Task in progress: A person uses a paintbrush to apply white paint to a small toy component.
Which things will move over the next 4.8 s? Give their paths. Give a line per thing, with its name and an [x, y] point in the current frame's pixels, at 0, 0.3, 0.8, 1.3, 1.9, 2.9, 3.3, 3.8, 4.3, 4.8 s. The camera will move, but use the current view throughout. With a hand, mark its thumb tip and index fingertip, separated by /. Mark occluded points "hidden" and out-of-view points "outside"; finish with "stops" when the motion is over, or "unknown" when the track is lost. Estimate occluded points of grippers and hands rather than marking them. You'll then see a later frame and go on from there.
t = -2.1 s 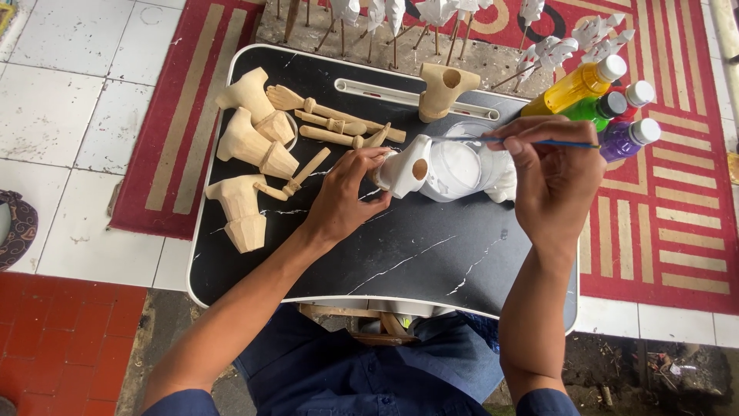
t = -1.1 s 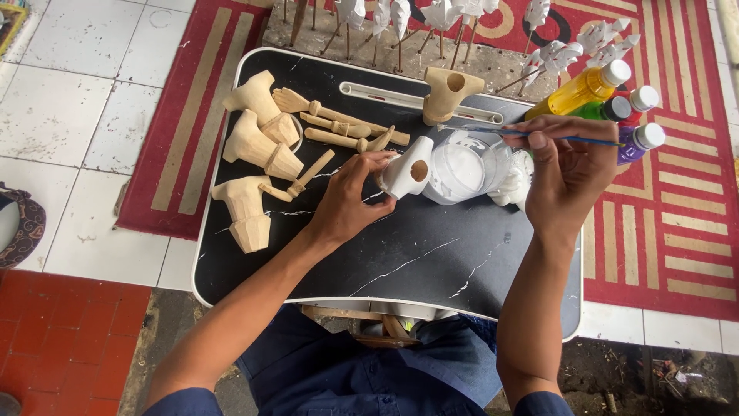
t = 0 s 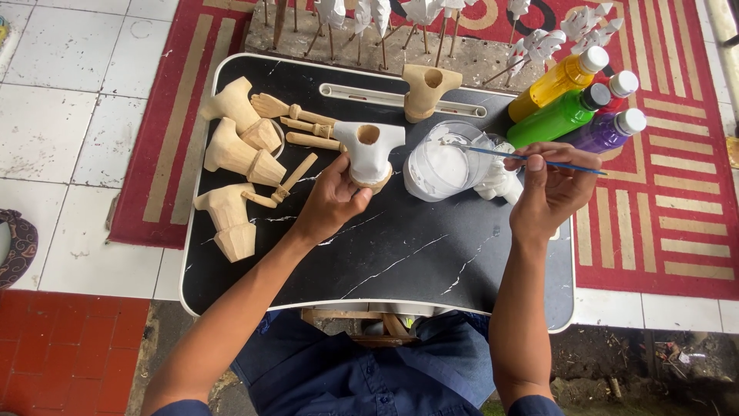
white-painted wooden puppet torso: [369, 151] [371, 161] [385, 153] [377, 147] [375, 149] [385, 148] stops
thin blue paintbrush: [527, 158] [529, 158] [526, 165] [515, 166] [509, 172] [498, 163] [499, 163] [493, 161] [486, 160] [525, 162]
left hand: [375, 195]/[375, 159] [386, 204]/[382, 169] [384, 197]/[366, 144] [375, 198]/[372, 157] [383, 202]/[377, 158] [384, 202]/[379, 165] [383, 200]/[376, 165] [388, 195]/[382, 161] [387, 196]/[373, 166] [387, 194]/[368, 167]
right hand: [538, 151]/[550, 155] [540, 152]/[551, 157] [535, 156]/[546, 157] [515, 159]/[527, 163] [506, 165]/[517, 168] [492, 156]/[516, 161] [496, 156]/[512, 159] [490, 156]/[497, 155] [483, 154]/[488, 151] [523, 151]/[541, 157]

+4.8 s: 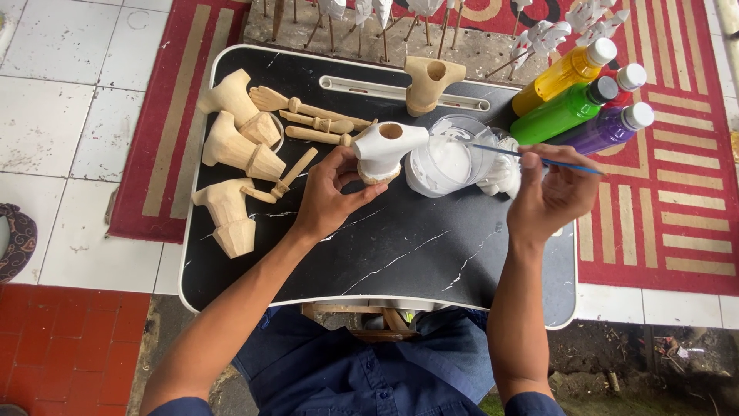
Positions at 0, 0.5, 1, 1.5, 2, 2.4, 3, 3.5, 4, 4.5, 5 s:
white-painted wooden puppet torso: [385, 148] [375, 139] [377, 140] [378, 140] [377, 140] [377, 140] [374, 140] stops
thin blue paintbrush: [530, 157] [483, 189] [442, 201] [440, 200] [439, 199] [440, 198] [462, 186] [439, 195] [444, 194] [429, 207] [446, 197]
left hand: [389, 189]/[369, 162] [385, 183]/[361, 161] stops
right hand: [529, 147]/[546, 152] [497, 201]/[516, 206] [451, 212]/[460, 216] [449, 210]/[456, 217] [446, 208]/[455, 216] [448, 206]/[457, 214] [470, 195]/[478, 204] [443, 208]/[455, 218] [449, 207]/[460, 217] [440, 220]/[451, 228] [454, 207]/[461, 215]

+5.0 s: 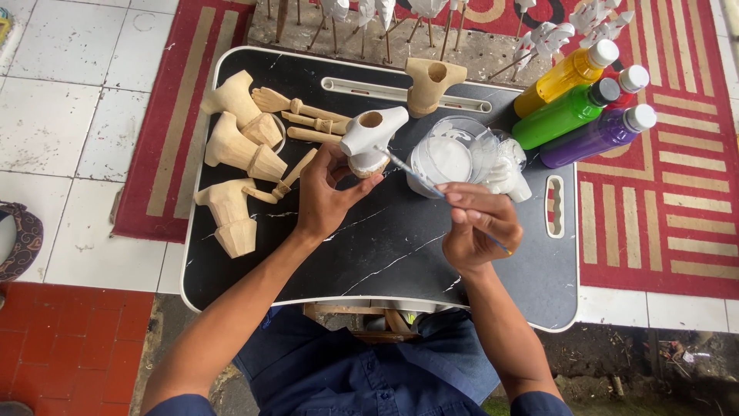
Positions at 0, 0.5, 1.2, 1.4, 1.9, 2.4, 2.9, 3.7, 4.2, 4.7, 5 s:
thin blue paintbrush: [445, 198] [454, 190] [463, 179] [473, 172] [465, 181] [455, 187] [486, 173] [487, 163] [476, 168] [466, 171] [492, 163]
right hand: [453, 207]/[460, 215] [466, 201]/[478, 207] [471, 186]/[480, 195] [483, 181]/[492, 190] [475, 184]/[489, 193] [468, 190]/[481, 197] [501, 177]/[512, 184] [501, 166]/[512, 177] [487, 175]/[502, 184] [472, 179]/[489, 192] [508, 173]/[519, 183]

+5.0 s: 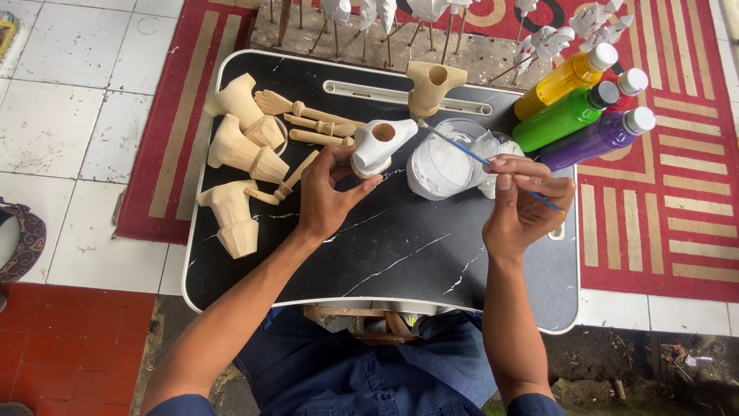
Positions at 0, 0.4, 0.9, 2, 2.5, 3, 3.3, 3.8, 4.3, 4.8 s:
thin blue paintbrush: [492, 165] [488, 165] [501, 161] [502, 160] [523, 149] [522, 162] [533, 167] [536, 157] stops
right hand: [508, 175]/[520, 185] [502, 170]/[514, 182] [513, 164]/[526, 175] [514, 164]/[527, 175] [541, 146]/[552, 158] [530, 162]/[542, 175] [547, 168]/[559, 184] [566, 154]/[580, 163] [561, 158]/[578, 163] [552, 155]/[575, 163]

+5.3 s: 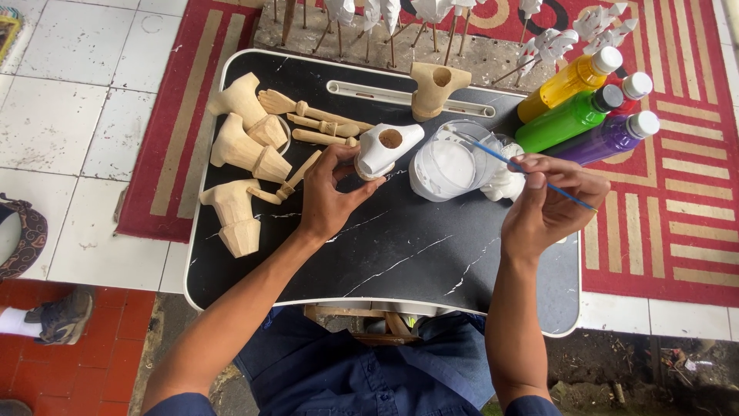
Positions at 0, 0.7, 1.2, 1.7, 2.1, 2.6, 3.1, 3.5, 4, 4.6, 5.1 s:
thin blue paintbrush: [521, 168] [478, 179] [485, 178] [461, 189] [474, 183] [471, 186] [494, 174] [487, 171] [479, 173] [515, 158] [551, 156]
right hand: [540, 173]/[556, 182] [494, 183]/[510, 195] [498, 181]/[513, 194] [472, 193]/[489, 207] [492, 188]/[506, 201] [488, 193]/[503, 205] [509, 179]/[523, 192] [496, 174]/[508, 187] [493, 177]/[504, 190] [535, 163]/[547, 172] [574, 158]/[582, 169]

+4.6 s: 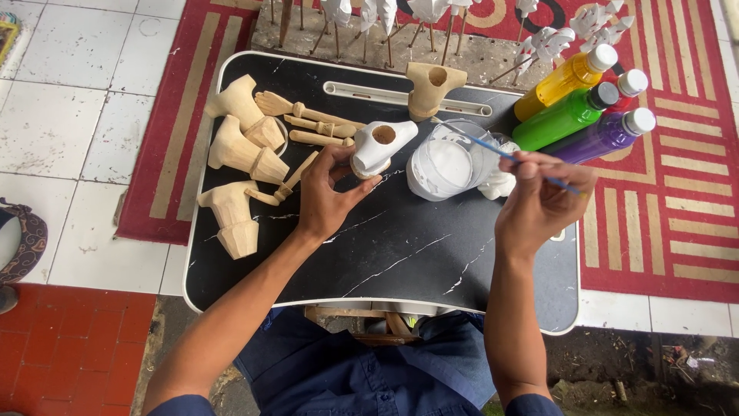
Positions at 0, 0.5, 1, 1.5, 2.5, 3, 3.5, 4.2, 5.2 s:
thin blue paintbrush: [512, 157] [548, 155] [539, 162] [538, 171] [502, 163] [538, 178] [473, 194] [498, 182] [511, 173]
right hand: [531, 161]/[544, 171] [570, 156]/[578, 167] [547, 164]/[558, 172] [549, 171]/[563, 181] [501, 150]/[520, 156] [560, 184]/[579, 191] [489, 204]/[510, 206] [518, 191]/[535, 197] [525, 176]/[539, 186]

